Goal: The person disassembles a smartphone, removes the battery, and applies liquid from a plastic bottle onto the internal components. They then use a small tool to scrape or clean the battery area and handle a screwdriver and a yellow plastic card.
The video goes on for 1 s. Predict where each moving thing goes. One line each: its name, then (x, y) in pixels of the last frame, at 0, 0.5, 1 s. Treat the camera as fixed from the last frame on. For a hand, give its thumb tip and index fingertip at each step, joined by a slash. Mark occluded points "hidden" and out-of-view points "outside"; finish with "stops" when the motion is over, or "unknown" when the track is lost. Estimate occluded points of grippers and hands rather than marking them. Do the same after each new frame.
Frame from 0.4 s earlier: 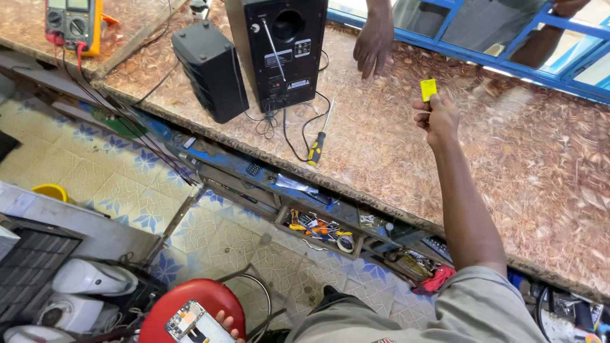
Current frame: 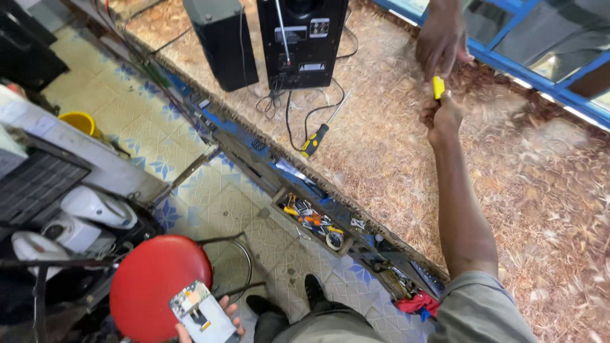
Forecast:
yellow plastic card: (438, 87) (481, 60) hidden
disassembled smartphone: (204, 316) (222, 321) (303, 313)
left hand: (175, 326)/(225, 299) (194, 322)/(241, 299) (286, 297)/(326, 307)
right hand: (449, 91)/(433, 97) (488, 64)/(470, 74) outside

